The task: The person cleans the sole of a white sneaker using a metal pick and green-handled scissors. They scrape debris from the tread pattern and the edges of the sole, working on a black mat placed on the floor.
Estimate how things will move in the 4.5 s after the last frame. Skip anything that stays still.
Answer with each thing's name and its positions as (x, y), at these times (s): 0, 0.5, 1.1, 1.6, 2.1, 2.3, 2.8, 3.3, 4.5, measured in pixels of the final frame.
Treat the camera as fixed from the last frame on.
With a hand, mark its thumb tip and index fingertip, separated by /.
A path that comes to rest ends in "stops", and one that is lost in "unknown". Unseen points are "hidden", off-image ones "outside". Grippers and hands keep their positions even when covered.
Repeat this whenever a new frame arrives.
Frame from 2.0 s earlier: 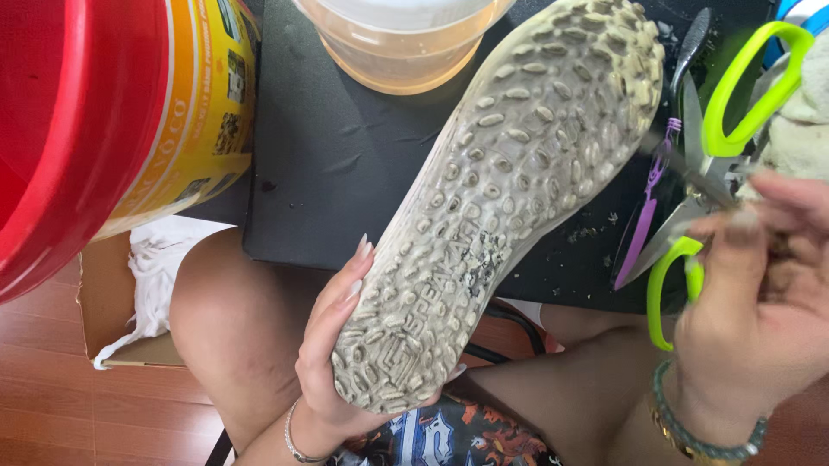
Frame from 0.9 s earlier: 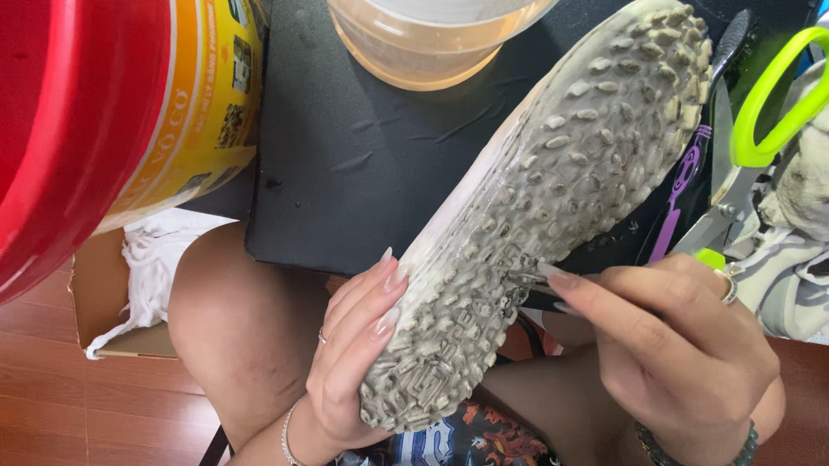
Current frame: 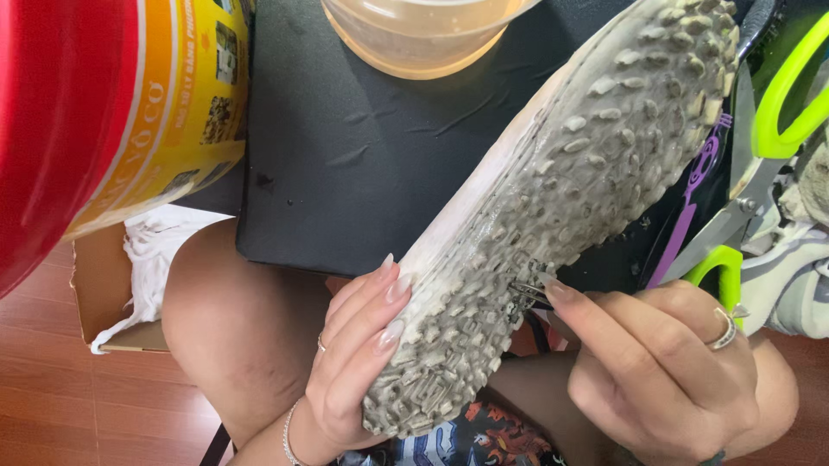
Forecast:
white sneaker with studded sole: (547, 202) (545, 205) (541, 204) (535, 198) stops
metal tweezers: (538, 293) (555, 303) (540, 305) (531, 288) (676, 315) (669, 335) (590, 393) (610, 381) (625, 363)
left hand: (461, 376)/(382, 334) (456, 375)/(381, 330) (460, 371)/(382, 324) (459, 371)/(376, 312) (463, 406)/(363, 300) (471, 402)/(366, 304) (468, 399)/(369, 307) (466, 395)/(371, 307) (467, 390)/(371, 303)
right hand: (600, 325)/(595, 329) (604, 300)/(587, 291) (594, 330)/(581, 310) (562, 294)/(563, 299) (675, 325)/(666, 311) (646, 335)/(655, 307) (542, 356)/(582, 348) (560, 364)/(592, 340) (575, 331)/(604, 318)

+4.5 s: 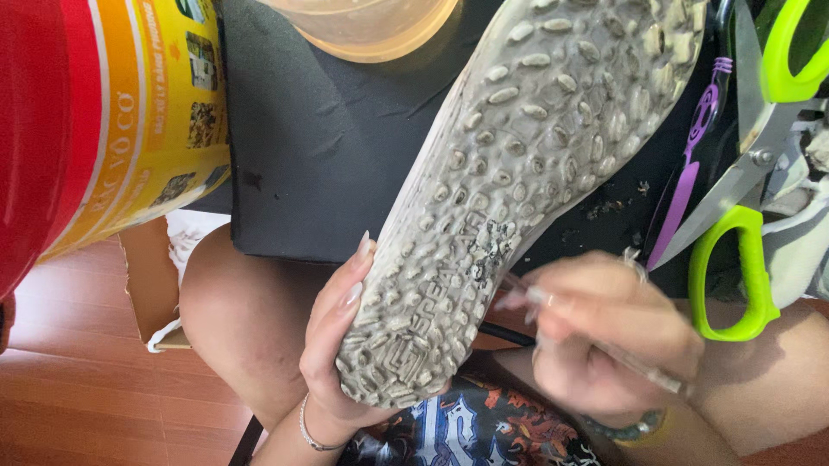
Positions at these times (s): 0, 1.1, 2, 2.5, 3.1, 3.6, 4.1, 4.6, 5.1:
white sneaker with studded sole: (505, 173) (519, 179) (509, 180) (508, 179) (515, 182) (521, 190) (521, 186) (514, 180) (508, 174)
metal tweezers: (596, 340) (607, 323) (587, 243) (589, 254) (610, 349) (595, 380) (614, 347) (613, 360) (550, 305)
left hand: (456, 379)/(345, 296) (452, 347)/(367, 312) (453, 339)/(361, 305) (454, 342)/(362, 304) (435, 340)/(367, 312) (422, 341)/(381, 319) (426, 344)/(379, 318) (444, 353)/(368, 317) (450, 352)/(352, 305)
right hand: (545, 311)/(573, 296) (549, 289)/(570, 275) (554, 246)/(559, 249) (563, 261)/(568, 257) (563, 336)/(583, 303) (538, 333)/(570, 322) (551, 307)/(588, 299) (547, 323)/(594, 310) (552, 298)/(574, 299)

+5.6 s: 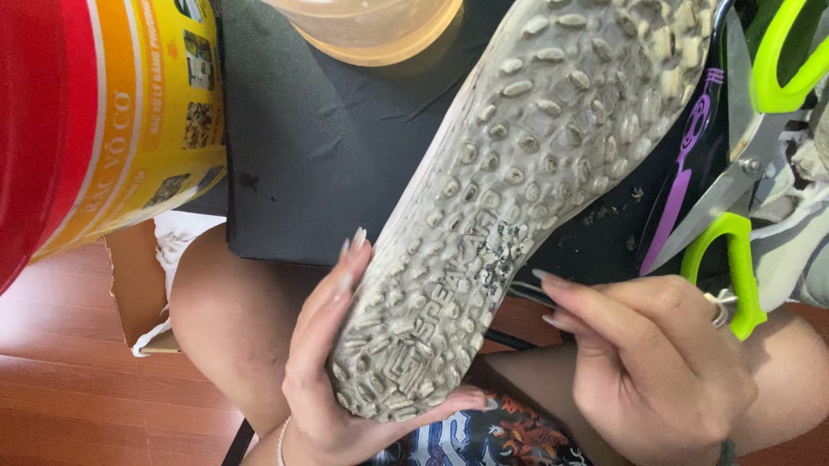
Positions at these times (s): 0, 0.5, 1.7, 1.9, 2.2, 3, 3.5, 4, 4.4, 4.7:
white sneaker with studded sole: (510, 168) (514, 170) (518, 169) (515, 169) (517, 172) (535, 179) (531, 179) (534, 191) stops
metal tweezers: (544, 296) (520, 289) (520, 289) (522, 289) (554, 298) (549, 300) (532, 286) (555, 295) (570, 301) (562, 299)
left hand: (482, 409)/(335, 287) (466, 361)/(353, 276) (468, 356)/(358, 281) (466, 360)/(353, 284) (466, 362)/(354, 284) (471, 372)/(393, 321) (470, 369)/(403, 326) (471, 379)/(394, 319) (466, 381)/(389, 316) (465, 379)/(386, 314)
right hand: (568, 297)/(568, 283) (548, 269)/(548, 280) (532, 281)/(545, 293) (543, 281)/(551, 287) (558, 300)/(573, 294) (583, 320)/(573, 292) (568, 296)/(555, 292) (580, 285)/(590, 282) (596, 294)/(595, 292) (573, 305)/(591, 286)

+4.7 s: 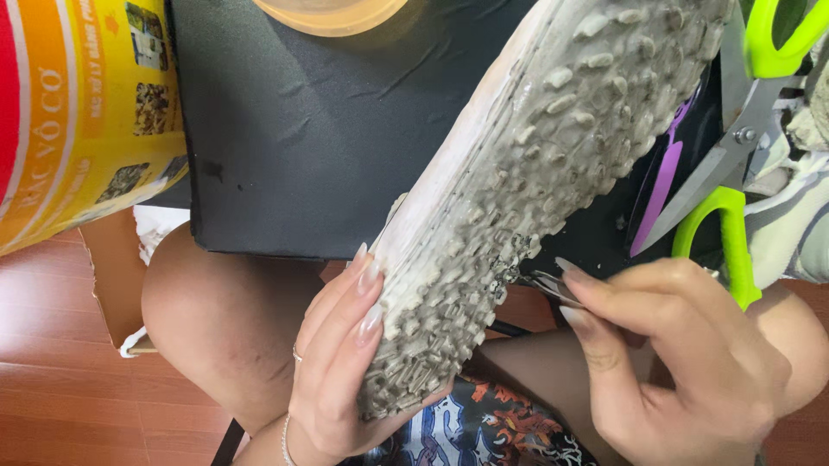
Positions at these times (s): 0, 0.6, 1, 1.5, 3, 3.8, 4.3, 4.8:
white sneaker with studded sole: (522, 173) (524, 172) (529, 174) (502, 161) (491, 154) (514, 162) stops
metal tweezers: (560, 290) (530, 280) (550, 308) (654, 247) (518, 262) (535, 274) (545, 281) (525, 266)
left hand: (459, 377)/(370, 316) (461, 358)/(386, 331) (462, 372)/(376, 313) (451, 356)/(324, 288) (452, 360)/(316, 289) (456, 378)/(342, 297) (456, 384)/(340, 302) (453, 386)/(346, 303)
right hand: (571, 295)/(590, 275) (575, 302)/(556, 290) (596, 306)/(594, 295) (674, 264)/(684, 253) (555, 264)/(546, 256) (594, 290)/(560, 264) (569, 282)/(568, 255) (598, 291)/(559, 264)

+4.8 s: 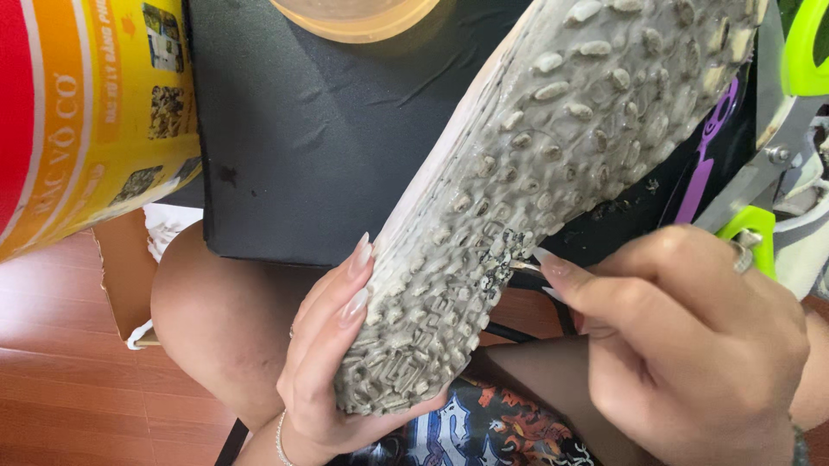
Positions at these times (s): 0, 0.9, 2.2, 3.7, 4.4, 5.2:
white sneaker with studded sole: (528, 168) (531, 170) (529, 169) (527, 170) (514, 164) (511, 161)
metal tweezers: (534, 269) (541, 279) (551, 275) (552, 298) (668, 258) (686, 265)
left hand: (458, 386)/(355, 300) (458, 386)/(352, 295) (458, 385)/(343, 299) (457, 381)/(341, 296) (454, 361)/(331, 290) (452, 364)/(327, 287)
right hand: (606, 296)/(568, 268) (607, 300)/(569, 262) (584, 282)/(570, 254) (592, 298)/(585, 286) (644, 253)/(656, 229) (654, 259)/(683, 215)

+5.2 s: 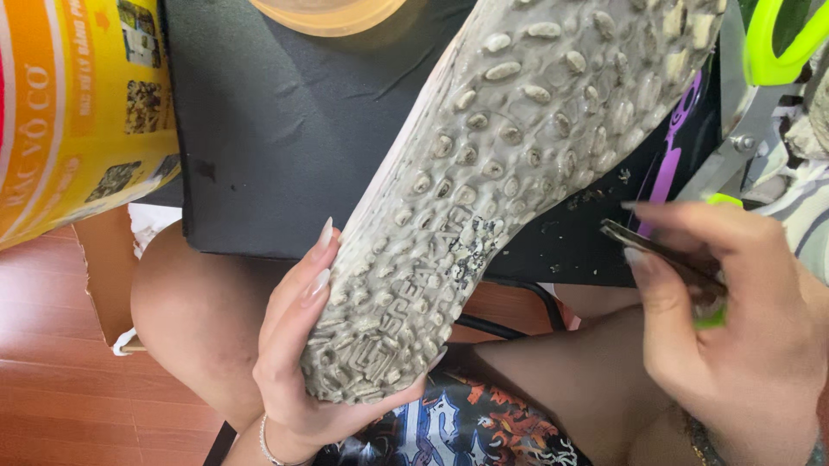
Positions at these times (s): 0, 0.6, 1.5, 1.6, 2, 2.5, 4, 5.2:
white sneaker with studded sole: (495, 158) (506, 164) (508, 170) (511, 170) (510, 168) (524, 171) (520, 178) (502, 166)
metal tweezers: (667, 259) (523, 261) (489, 264) (492, 267) (503, 276) (501, 285) (542, 271) (534, 286)
left hand: (440, 361)/(312, 284) (439, 377)/(325, 289) (443, 376)/(335, 298) (445, 377)/(336, 296) (441, 380)/(335, 294) (447, 382)/(358, 327) (444, 381)/(359, 329) (431, 375)/(305, 279)
right hand: (636, 254)/(664, 209) (538, 264)/(548, 245) (508, 315)/(499, 276) (524, 322)/(501, 271) (557, 301)/(533, 272) (535, 318)/(515, 280) (582, 282)/(568, 254) (544, 285)/(567, 286)

